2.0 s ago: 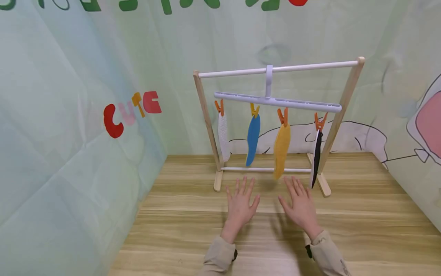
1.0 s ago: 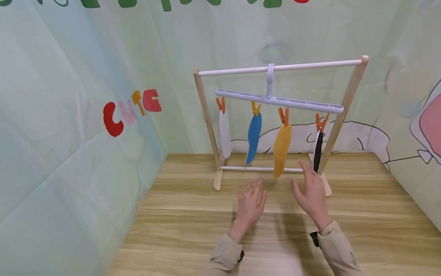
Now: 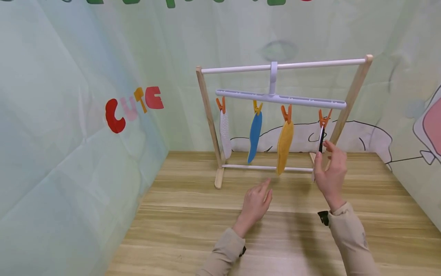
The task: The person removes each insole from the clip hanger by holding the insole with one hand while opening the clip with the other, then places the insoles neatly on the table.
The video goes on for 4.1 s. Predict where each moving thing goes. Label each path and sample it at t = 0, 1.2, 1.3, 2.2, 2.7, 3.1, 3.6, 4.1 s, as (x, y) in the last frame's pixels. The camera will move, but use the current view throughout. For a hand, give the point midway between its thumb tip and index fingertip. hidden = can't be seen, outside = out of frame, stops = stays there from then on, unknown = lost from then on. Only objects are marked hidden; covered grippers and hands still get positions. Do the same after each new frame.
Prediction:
black insole with white backing: (321, 144) (321, 144) (321, 144) (321, 144) (312, 147) (309, 152) (300, 158) (298, 161)
orange clip: (324, 119) (324, 119) (324, 119) (324, 119) (315, 115) (313, 118) (307, 125) (304, 127)
left hand: (262, 183) (264, 183) (264, 183) (263, 183) (266, 183) (276, 180) (288, 176) (293, 167)
right hand: (312, 146) (324, 106) (323, 104) (317, 103) (316, 106) (314, 110) (309, 118) (307, 123)

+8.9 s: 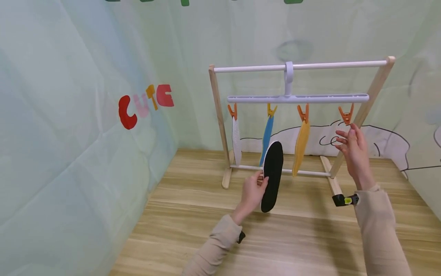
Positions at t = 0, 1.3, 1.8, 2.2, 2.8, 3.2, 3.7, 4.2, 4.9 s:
black insole with white backing: (272, 176) (252, 168) (241, 166) (233, 166) (220, 167) (216, 168) (213, 172) (212, 182) (212, 191)
left hand: (259, 175) (237, 167) (225, 164) (217, 164) (202, 166) (199, 166) (196, 169) (198, 178) (197, 188)
right hand: (340, 127) (329, 156) (325, 163) (320, 168) (316, 175) (315, 176) (315, 180) (318, 182) (318, 184)

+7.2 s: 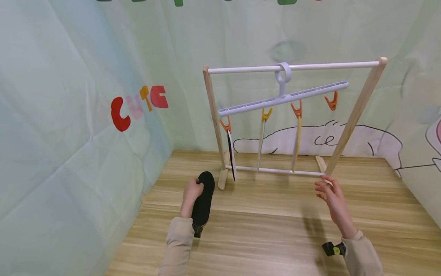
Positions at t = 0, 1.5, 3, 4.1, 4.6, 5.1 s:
yellow insole: (297, 143) (297, 143) (297, 143) (297, 145) (291, 147) (286, 149)
left hand: (193, 182) (242, 174) (261, 171) (271, 163) (276, 163) (276, 164)
right hand: (310, 178) (301, 140) (289, 109) (284, 109) (282, 109) (279, 112)

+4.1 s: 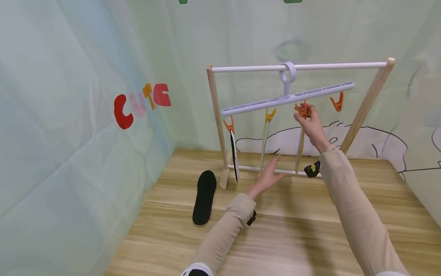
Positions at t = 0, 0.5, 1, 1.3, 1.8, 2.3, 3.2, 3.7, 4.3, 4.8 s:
yellow insole: (300, 146) (295, 148) (290, 150) (290, 152) (290, 155) (291, 154) (291, 159) (284, 161) stops
left hand: (274, 163) (279, 164) (278, 164) (277, 165) (276, 165) (275, 168) (274, 173) (271, 176) (271, 174) (271, 172)
right hand: (288, 109) (286, 110) (282, 112) (281, 116) (285, 115) (286, 111) (288, 111) stops

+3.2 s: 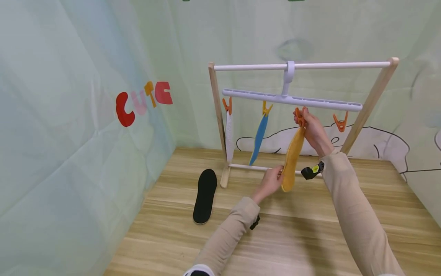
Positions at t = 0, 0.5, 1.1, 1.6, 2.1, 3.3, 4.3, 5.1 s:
yellow insole: (292, 159) (285, 160) (285, 163) (287, 162) (287, 163) (253, 156) (226, 158) (208, 171)
left hand: (275, 172) (272, 175) (272, 174) (272, 171) (270, 173) (240, 166) (213, 167) (195, 176)
right hand: (289, 110) (289, 110) (289, 110) (292, 110) (295, 111) (293, 128) (294, 161) (292, 180)

